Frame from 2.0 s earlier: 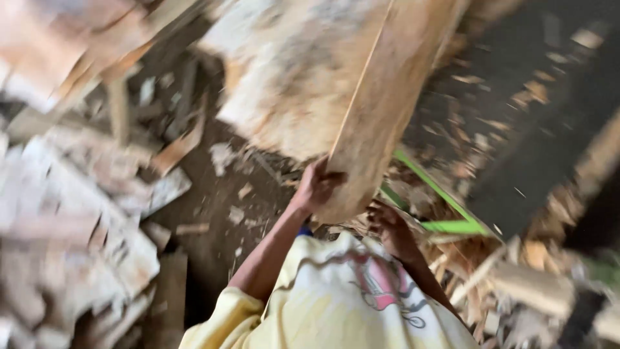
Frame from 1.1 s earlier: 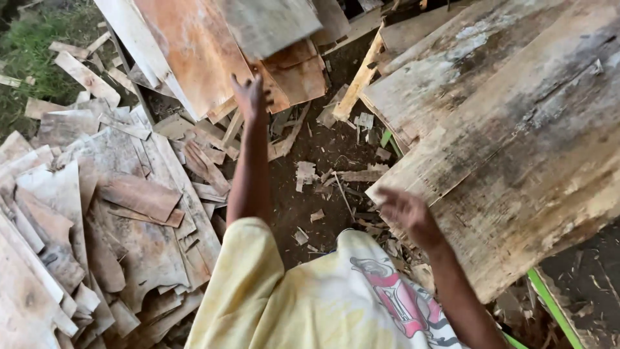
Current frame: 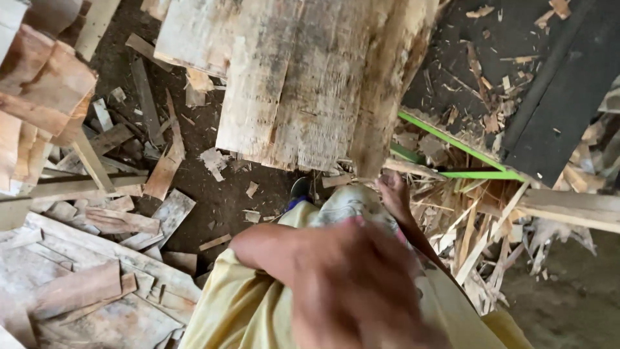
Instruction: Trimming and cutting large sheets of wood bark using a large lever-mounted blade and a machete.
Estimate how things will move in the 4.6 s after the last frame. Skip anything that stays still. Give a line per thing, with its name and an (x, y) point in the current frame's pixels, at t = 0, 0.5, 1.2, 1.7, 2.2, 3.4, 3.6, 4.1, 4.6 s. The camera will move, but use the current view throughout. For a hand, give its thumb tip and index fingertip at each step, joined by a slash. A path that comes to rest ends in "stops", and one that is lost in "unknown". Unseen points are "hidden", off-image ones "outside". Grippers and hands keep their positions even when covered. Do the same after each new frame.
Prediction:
wide dark-stained bark sheet: (334, 82) (343, 84) (361, 63) (390, 28) (353, 120) (451, 115) (453, 119) (444, 124) (419, 99)
narrow pale bark strip: (254, 82) (267, 80) (281, 56) (334, 45) (405, 71) hidden hidden hidden hidden
narrow tan bark strip: hidden hidden hidden hidden hidden (517, 151) (519, 154) (516, 161) (523, 163)
left hand: (371, 314)/(374, 285) (260, 108)/(239, 98) (262, 91)/(254, 102) (327, 107)/(324, 105) (342, 142)/(318, 106) (376, 158)/(354, 149) (370, 158)/(350, 147) (374, 152)/(363, 145) (362, 148)/(357, 137)
right hand: (376, 181)/(379, 174) (379, 171)/(393, 161) (338, 117)/(348, 95) (335, 57)/(344, 49) (426, 53)/(425, 50) (498, 204)/(495, 201) (495, 209)/(495, 205) (483, 227)/(485, 223) (502, 241)/(514, 239)

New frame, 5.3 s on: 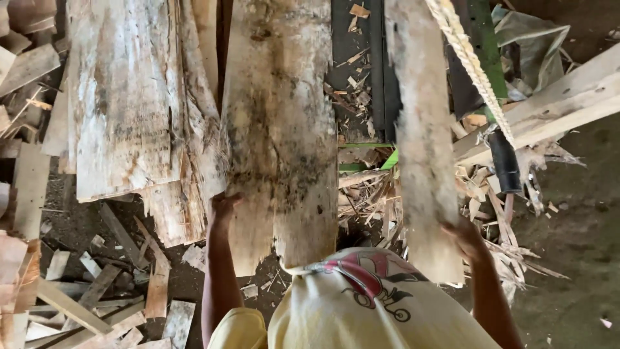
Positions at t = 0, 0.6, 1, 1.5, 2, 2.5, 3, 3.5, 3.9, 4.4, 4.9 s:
wide dark-stained bark sheet: (279, 131) (293, 118) stops
narrow tan bark strip: (424, 136) (400, 103) (450, 82) (417, 117) (439, 82) (405, 86) (410, 70) (421, 51) (411, 134) (411, 68) (409, 65)
green lever blade with black handle: (477, 63) (477, 63) (477, 63) (477, 63) (477, 63) (477, 63) (471, 42) (470, 37) (479, 21) (459, 51) (441, 78)
left hand: (241, 193)/(240, 191) (377, 194)/(366, 164) (433, 165)/(442, 155) (387, 191)/(385, 177) (406, 197)/(406, 184) (382, 205)/(375, 188) (393, 170)/(395, 168) (406, 132)/(395, 120) (406, 110)/(406, 108) (398, 114)/(392, 102) (396, 109)/(389, 94)
right hand: (440, 222)/(450, 211) (412, 167)/(430, 149) (443, 169)/(450, 152) (433, 190)/(440, 174) (448, 201)/(444, 188) (419, 188)/(421, 185) (477, 164)/(478, 144) (469, 156)/(482, 134) (487, 129)/(488, 108) (467, 154)/(475, 129) (433, 178)/(446, 165)

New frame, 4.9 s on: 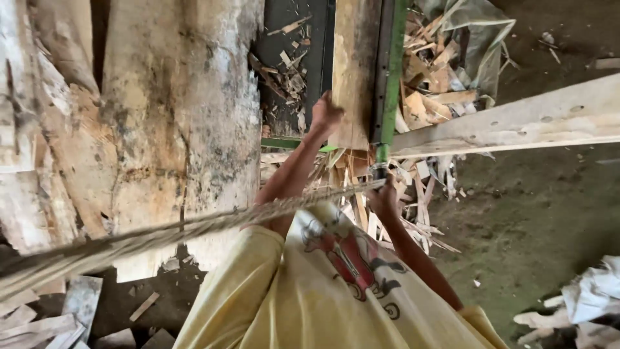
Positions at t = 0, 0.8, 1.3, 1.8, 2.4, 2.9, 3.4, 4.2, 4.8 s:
wide dark-stained bark sheet: (179, 111) (179, 111) (179, 111) (179, 111) (164, 191) (185, 193) (192, 179) (238, 163) (260, 146)
narrow tan bark strip: (354, 68) (321, 69) (115, 183) outside outside stops
green lever blade with black handle: (389, 73) (412, 52) (381, 5) (410, 53) (414, 44) (419, 48) (441, 58) stops
left hand: (337, 113)/(330, 90) (296, 119)/(299, 111) (206, 205)/(198, 204) outside (147, 243)/(111, 243) (142, 265)/(115, 275) (144, 271)/(111, 286) (226, 228)/(218, 225) (248, 237)/(244, 234)
right hand: (371, 188)/(385, 174) (401, 205)/(415, 183) (398, 180)/(407, 176) (433, 123)/(440, 125) (427, 202)/(431, 206) (437, 207)/(429, 192) (271, 226)/(267, 216) (285, 215)/(307, 222) (321, 203)/(332, 189)

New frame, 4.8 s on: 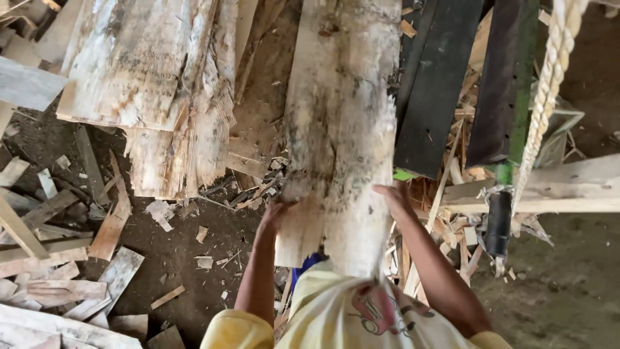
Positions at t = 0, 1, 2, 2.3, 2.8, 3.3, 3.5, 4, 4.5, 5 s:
wide dark-stained bark sheet: (341, 126) (412, 131) (430, 106) (417, 115) (435, 72) (421, 86) (420, 89) (398, 125) (413, 118) (442, 109)
green lever blade with black handle: (506, 87) (506, 87) (518, 90) (506, 87) (507, 87) (470, 106) (496, 95) (515, 103) stops
left hand: (298, 205)/(294, 204) (339, 177)/(339, 159) (367, 151)/(360, 138) (369, 132)/(363, 122) (374, 120)/(368, 117) (369, 129)/(371, 124) (364, 133)/(368, 129) (330, 170)/(337, 164) (352, 180)/(347, 169) (398, 168)/(412, 173)
right hand: (373, 187)/(383, 183) (423, 196)/(439, 194) (486, 197)/(494, 180) (479, 189)/(492, 167) (481, 187)/(497, 162) (424, 208)/(438, 200) (454, 203)/(465, 191) (439, 202)/(431, 196) (420, 173)/(439, 161) (411, 144)/(428, 123)

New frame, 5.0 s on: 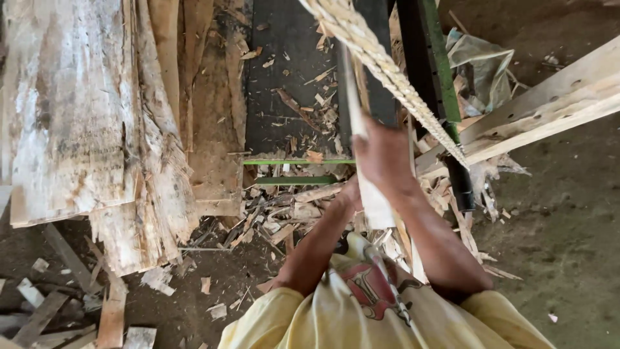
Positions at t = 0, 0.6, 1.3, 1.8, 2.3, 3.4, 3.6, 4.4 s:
wide dark-stained bark sheet: (358, 102) (342, 119) (337, 116) (340, 112) (345, 143) (345, 121) (341, 115) (287, 149)
green lever blade with black handle: (429, 63) (429, 63) (421, 64) (422, 51) (421, 65) (410, 97) (419, 89) (434, 87)
left hand: (354, 157)/(368, 156) (306, 162)/(317, 166) (312, 178)/(299, 165) (319, 154)/(301, 136) (318, 144)/(307, 124) (310, 119)/(309, 115) (313, 117)/(311, 113) (254, 134)/(238, 115)
right hand: (350, 138)/(358, 111) (383, 191)/(389, 180) (439, 179)/(436, 168) (432, 176)/(439, 157) (428, 181)/(441, 162) (413, 191)/(421, 177) (423, 184)/(422, 172) (428, 177)/(441, 155)

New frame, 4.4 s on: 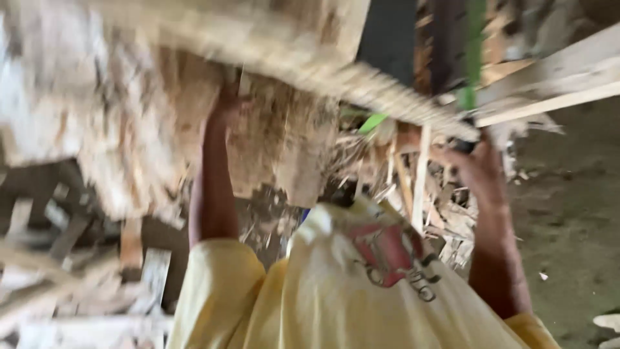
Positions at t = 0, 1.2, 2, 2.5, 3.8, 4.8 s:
wide dark-stained bark sheet: (291, 111) (298, 93) (255, 54) (192, 9) (231, 34) (218, 37)
green lever blade with black handle: (457, 47) (465, 34) (432, 31) (433, 44) (438, 61) (436, 53)
left hand: (255, 93)/(237, 71) (259, 73)/(257, 72) outside (202, 36)/(198, 38) (245, 61)/(242, 65) (246, 64)/(239, 68)
right hand: (438, 154)/(457, 128) (449, 143)/(467, 125) (433, 156)/(446, 141) (434, 151)/(444, 131) (429, 157)/(447, 137) (428, 165)/(453, 148)

